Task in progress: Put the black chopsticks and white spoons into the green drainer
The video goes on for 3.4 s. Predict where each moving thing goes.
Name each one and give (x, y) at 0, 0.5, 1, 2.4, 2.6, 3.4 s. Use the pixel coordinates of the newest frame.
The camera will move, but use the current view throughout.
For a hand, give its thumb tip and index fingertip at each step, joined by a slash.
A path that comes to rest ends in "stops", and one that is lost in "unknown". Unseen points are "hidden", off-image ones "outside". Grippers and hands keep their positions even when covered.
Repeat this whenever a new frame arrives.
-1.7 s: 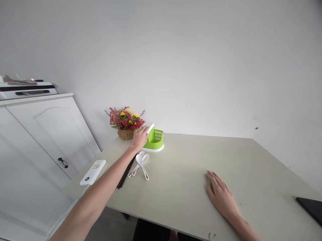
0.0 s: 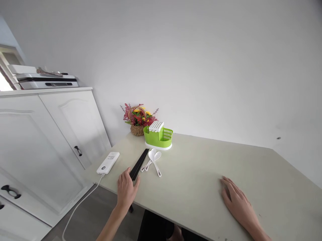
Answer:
bunch of black chopsticks: (139, 165) (141, 164) (140, 161) (190, 178) (189, 179) (186, 182)
left hand: (138, 176)/(132, 169) (137, 174)/(135, 169) (138, 174)/(137, 175) (193, 190)/(192, 195) (187, 185)/(185, 191) (180, 183)/(179, 190)
right hand: (224, 190)/(221, 180) (223, 189)/(220, 179) (223, 189)/(220, 180) (182, 164)/(182, 167) (181, 165)/(182, 164) (187, 167)/(188, 164)

